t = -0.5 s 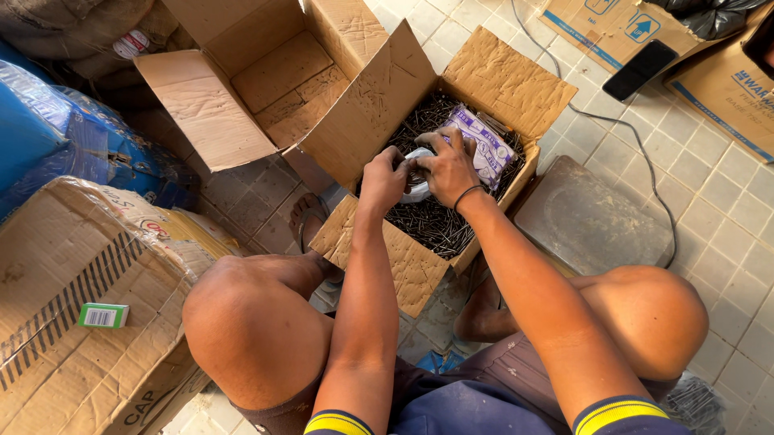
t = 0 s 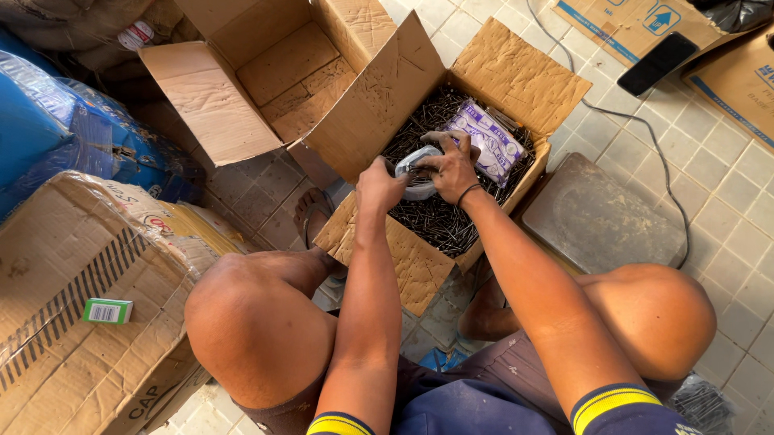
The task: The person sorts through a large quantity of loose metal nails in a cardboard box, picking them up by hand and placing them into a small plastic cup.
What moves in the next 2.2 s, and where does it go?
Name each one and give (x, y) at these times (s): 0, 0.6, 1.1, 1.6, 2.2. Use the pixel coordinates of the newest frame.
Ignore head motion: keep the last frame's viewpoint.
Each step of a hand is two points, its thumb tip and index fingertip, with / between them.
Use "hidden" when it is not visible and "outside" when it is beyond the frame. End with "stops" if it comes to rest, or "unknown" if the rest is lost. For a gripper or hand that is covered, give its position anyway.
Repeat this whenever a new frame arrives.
left hand: (412, 176)/(398, 176) (405, 176)/(394, 182) (411, 155)/(398, 156) (426, 160)/(420, 160) (428, 155)/(422, 155)
right hand: (411, 168)/(410, 166) (413, 165)/(418, 159) (450, 256)/(442, 227) (453, 236)/(441, 231) (449, 234)/(438, 236)

